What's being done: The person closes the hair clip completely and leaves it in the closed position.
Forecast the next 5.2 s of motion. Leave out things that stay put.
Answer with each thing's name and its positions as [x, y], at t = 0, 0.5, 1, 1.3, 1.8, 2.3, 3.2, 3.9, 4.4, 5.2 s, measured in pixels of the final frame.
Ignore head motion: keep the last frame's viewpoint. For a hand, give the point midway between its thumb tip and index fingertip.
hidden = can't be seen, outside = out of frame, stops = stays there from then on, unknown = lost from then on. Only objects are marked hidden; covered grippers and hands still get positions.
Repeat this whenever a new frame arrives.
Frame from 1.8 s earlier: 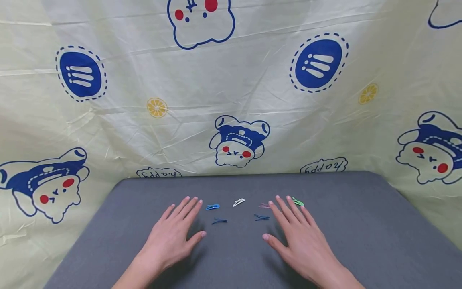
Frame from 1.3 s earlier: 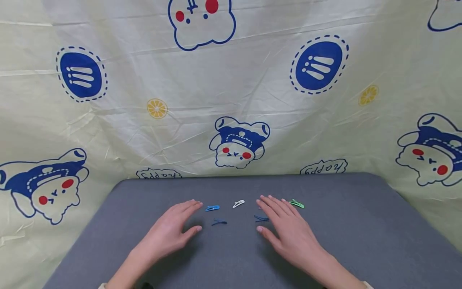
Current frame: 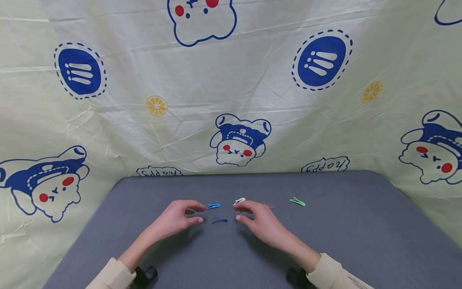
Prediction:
blue snap hair clip: [220, 220] [220, 220] [220, 220] [220, 220] [220, 219] [221, 220] [225, 213] [238, 208] [245, 210] [255, 223]
left hand: [213, 213] [215, 216] [216, 218] [216, 218] [216, 218] [215, 218] [217, 212] [228, 208] [233, 210] [240, 224]
right hand: [243, 212] [237, 214] [234, 217] [232, 218] [231, 217] [232, 217] [235, 211] [249, 208] [257, 209] [267, 221]

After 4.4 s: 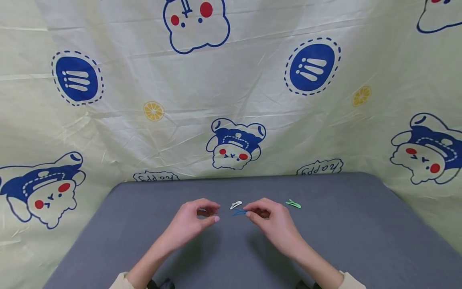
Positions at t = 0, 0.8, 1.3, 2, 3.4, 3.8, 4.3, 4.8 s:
blue snap hair clip: [240, 212] [250, 224] [250, 226] [245, 232] [240, 233] stops
left hand: [229, 212] [236, 226] [240, 227] [247, 232] [244, 233] [243, 236] stops
right hand: [253, 211] [262, 222] [263, 224] [256, 231] [253, 232] [251, 236] [251, 234] [252, 230]

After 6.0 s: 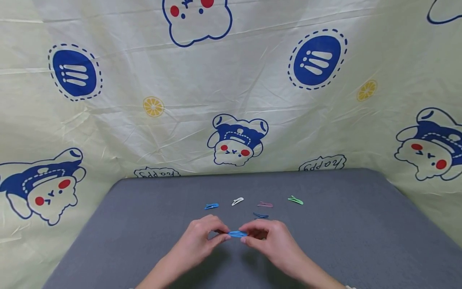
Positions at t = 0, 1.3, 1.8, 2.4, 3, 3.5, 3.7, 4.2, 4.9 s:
blue snap hair clip: [237, 234] [227, 230] [223, 235] stops
left hand: [239, 235] [229, 231] [226, 235] [224, 236] [224, 237] [218, 229] [214, 221] [206, 208] [206, 202]
right hand: [247, 235] [239, 230] [236, 235] [235, 236] [236, 238] [233, 231] [232, 223] [227, 204] [223, 197]

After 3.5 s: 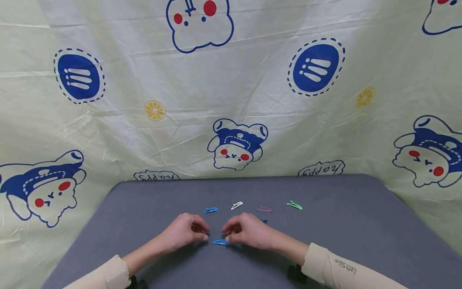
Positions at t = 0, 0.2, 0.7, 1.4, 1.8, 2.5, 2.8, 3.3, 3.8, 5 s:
blue snap hair clip: [211, 210] [211, 210] [211, 210] [211, 210] [211, 210] [209, 210] [209, 210] [210, 206] [213, 200] [229, 197]
left hand: [217, 233] [213, 225] [205, 211] [206, 206] [208, 207] [209, 207] [209, 208] [208, 207] [209, 202] [224, 196]
right hand: [232, 234] [231, 227] [226, 207] [222, 201] [221, 203] [221, 208] [222, 208] [223, 204] [225, 199] [241, 197]

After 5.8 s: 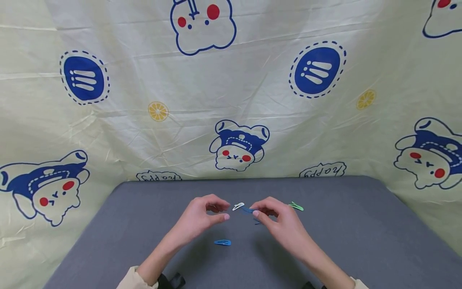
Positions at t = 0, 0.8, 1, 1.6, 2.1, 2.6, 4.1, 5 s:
blue snap hair clip: [248, 211] [257, 228] [256, 230] [253, 236] [250, 239] [251, 239] [252, 232] [247, 235]
left hand: [238, 211] [250, 226] [253, 228] [258, 236] [257, 238] [257, 239] [253, 233] [248, 234]
right hand: [259, 211] [270, 226] [268, 228] [263, 233] [261, 236] [261, 237] [261, 231] [258, 234]

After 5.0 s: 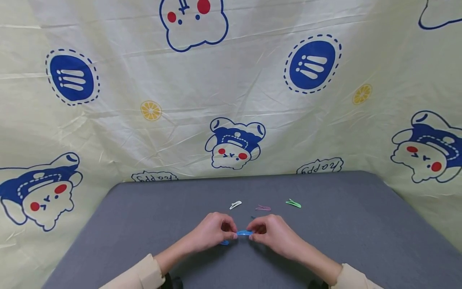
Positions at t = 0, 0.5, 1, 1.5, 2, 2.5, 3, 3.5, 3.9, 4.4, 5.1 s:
left hand: [245, 233] [245, 237] [245, 241] [245, 237] [237, 215] [233, 204] [235, 203] stops
right hand: [255, 233] [255, 237] [256, 240] [257, 238] [256, 216] [251, 200] [246, 198] [245, 201] [246, 202] [249, 202] [250, 199]

